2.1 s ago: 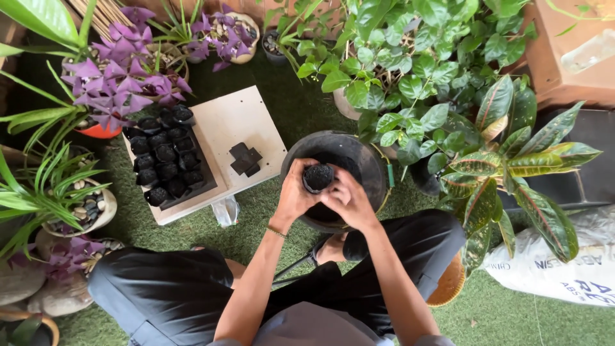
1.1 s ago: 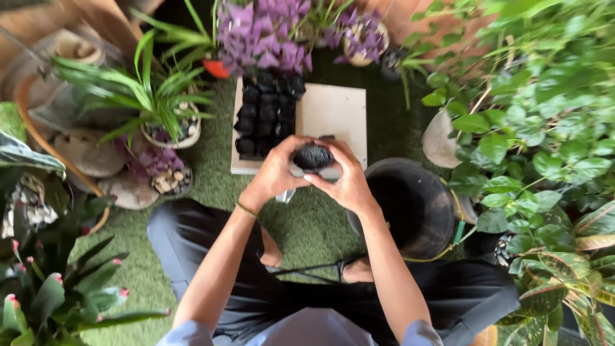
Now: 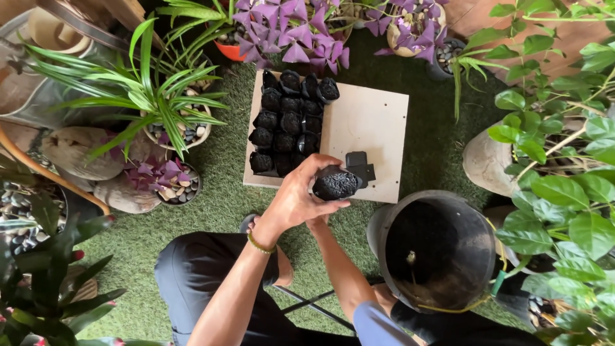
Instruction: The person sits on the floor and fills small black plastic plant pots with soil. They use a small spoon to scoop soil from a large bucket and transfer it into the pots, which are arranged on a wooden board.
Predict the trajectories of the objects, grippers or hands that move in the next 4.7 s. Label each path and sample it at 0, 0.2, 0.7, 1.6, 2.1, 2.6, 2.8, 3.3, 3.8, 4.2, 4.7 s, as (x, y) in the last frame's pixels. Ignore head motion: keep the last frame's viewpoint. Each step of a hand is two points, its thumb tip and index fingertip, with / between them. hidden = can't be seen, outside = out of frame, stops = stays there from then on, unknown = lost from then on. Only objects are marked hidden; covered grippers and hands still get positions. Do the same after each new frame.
small black plastic plant pot: (334, 184) (334, 185) (332, 185) (388, 257) (407, 286) (408, 290) (407, 290) (408, 289) (401, 292) (399, 295) (396, 295)
left hand: (346, 206)/(339, 162) (347, 206)/(340, 162) (344, 207)/(337, 163) (392, 283)/(396, 238) (416, 316)/(420, 267) (417, 320)/(420, 269) (416, 318)/(420, 269) (410, 319)/(416, 269) (409, 321)/(415, 273) (409, 325)/(416, 276) (407, 326)/(414, 277)
right hand: (298, 194)/(299, 192) (304, 201)/(304, 199) (295, 205)/(295, 205) (411, 279)/(408, 277) (428, 298)/(423, 293) (432, 307)/(424, 300) (428, 306)/(422, 300) (428, 320)/(420, 309) (416, 325)/(410, 311) (421, 315)/(423, 299) (408, 326)/(412, 301)

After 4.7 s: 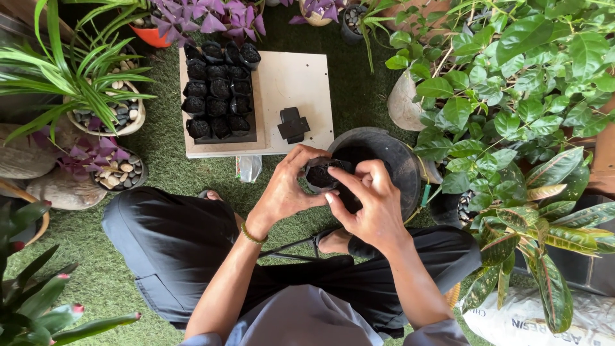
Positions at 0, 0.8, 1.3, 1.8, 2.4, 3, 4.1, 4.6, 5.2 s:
small black plastic plant pot: (321, 175) (322, 176) (321, 173) (330, 172) (301, 124) (268, 77) (254, 74) stops
left hand: (335, 198)/(331, 156) (340, 200)/(333, 154) (345, 194)/(325, 155) (323, 195)/(322, 151) (298, 141)/(295, 106) (227, 72)/(218, 57) (214, 69)/(202, 54) (251, 82)/(245, 69) (277, 115)/(276, 106)
right hand: (333, 194)/(331, 172) (332, 199)/(330, 174) (323, 198)/(354, 155) (319, 195)/(338, 155) (301, 145)/(309, 114) (270, 91)/(274, 69) (252, 87)/(267, 66) (258, 86)/(263, 72) (288, 121)/(298, 126)

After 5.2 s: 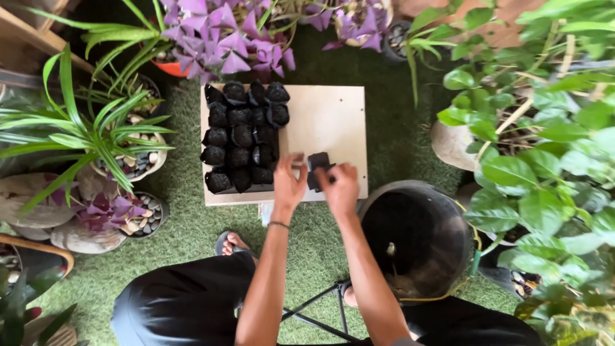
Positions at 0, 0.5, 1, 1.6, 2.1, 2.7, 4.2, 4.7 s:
small black plastic plant pot: hidden hidden (321, 182) (380, 171) (370, 187) (380, 261) (374, 327) (380, 320)
bunch of flat folded black plastic pots: (320, 178) (322, 173) (319, 181) (319, 175) (332, 179) (336, 221) stops
left hand: (304, 165)/(303, 154) (311, 170)/(311, 170) (318, 175)/(317, 176) (313, 171)/(310, 173) (349, 172)/(357, 181) (374, 282)/(373, 275) (369, 326)/(365, 316) (347, 309)/(345, 316)
right hand: (316, 171)/(327, 177) (317, 184)/(315, 181) (323, 180)/(329, 179) (393, 168)/(396, 169) (386, 184)/(386, 181) (364, 286)/(373, 272) (395, 333)/(400, 334) (407, 330)/outside

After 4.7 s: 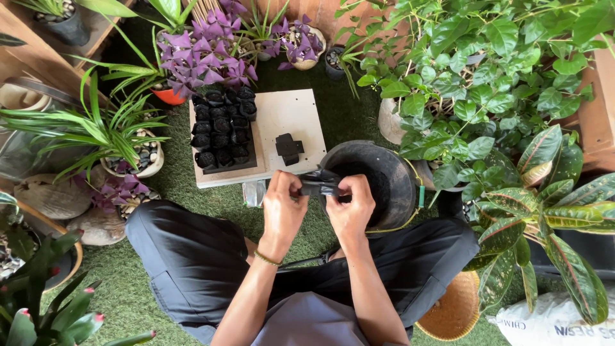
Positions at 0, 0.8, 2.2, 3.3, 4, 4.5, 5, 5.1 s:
small black plastic plant pot: (320, 184) (320, 183) (324, 181) hidden (287, 206) (325, 148) (376, 158) (377, 156)
left hand: (300, 193)/(297, 189) (303, 191)/(297, 182) (302, 191)/(315, 171) (290, 173)/(293, 168) (293, 168)/(286, 168) (310, 152)/(311, 144) (356, 160)/(365, 160) (358, 161)/(369, 157)
right hand: (338, 184)/(342, 188) (339, 188)/(341, 177) (336, 181)/(336, 171) (296, 226)/(302, 227) (285, 205)/(286, 199) (326, 164)/(327, 163) (377, 174)/(375, 176) (375, 180)/(377, 180)

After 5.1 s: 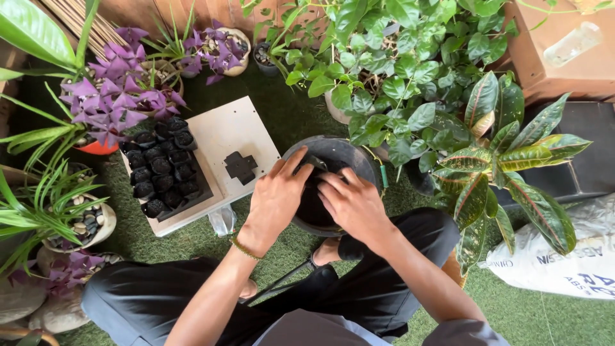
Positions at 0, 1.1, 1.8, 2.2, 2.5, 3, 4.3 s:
small black plastic plant pot: (316, 166) (321, 168) (302, 170) (292, 166) (297, 168) (316, 177) (312, 177)
small metal spoon: (331, 206) (331, 206) (337, 189) (318, 202) (331, 188) (347, 170) (321, 169)
left hand: (298, 177)/(308, 170) (332, 181)/(326, 150) (307, 184)/(306, 152) (302, 176)/(298, 152) (310, 178)/(302, 154) (327, 187)/(318, 167) (326, 185)/(319, 163)
right hand: (320, 192)/(322, 191) (356, 163)/(355, 156) (352, 203)/(354, 199) (324, 207)/(321, 202) (341, 192)/(339, 193) (367, 175)/(365, 177) (342, 180)/(338, 180)

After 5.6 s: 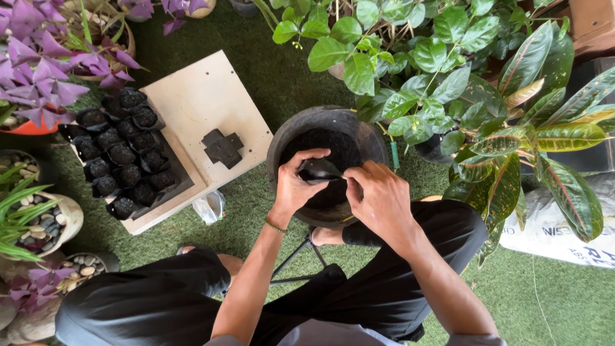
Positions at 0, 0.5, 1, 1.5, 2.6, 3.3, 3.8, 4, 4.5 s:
small black plastic plant pot: (316, 171) (316, 174) (315, 173) (293, 159) (308, 165) (311, 167) (312, 169) (303, 166) (311, 170)
small metal spoon: (325, 174) (324, 177) (325, 165) (343, 152) (352, 162) (319, 159) (323, 171) (323, 167) (320, 172)
left hand: (329, 175)/(324, 154) (331, 182)/(322, 161) (334, 179)/(326, 158) (308, 171)/(291, 144) (317, 176)/(310, 152) (323, 177)/(316, 153) (326, 179)/(320, 152) (318, 174)/(312, 150) (325, 180)/(318, 154)
right hand: (353, 180)/(348, 179) (353, 183)/(349, 182) (357, 178)/(348, 178) (357, 161)/(355, 160) (376, 171)/(369, 167) (343, 173)/(335, 168) (344, 182)/(338, 178) (351, 179)/(346, 176) (341, 181)/(338, 181)

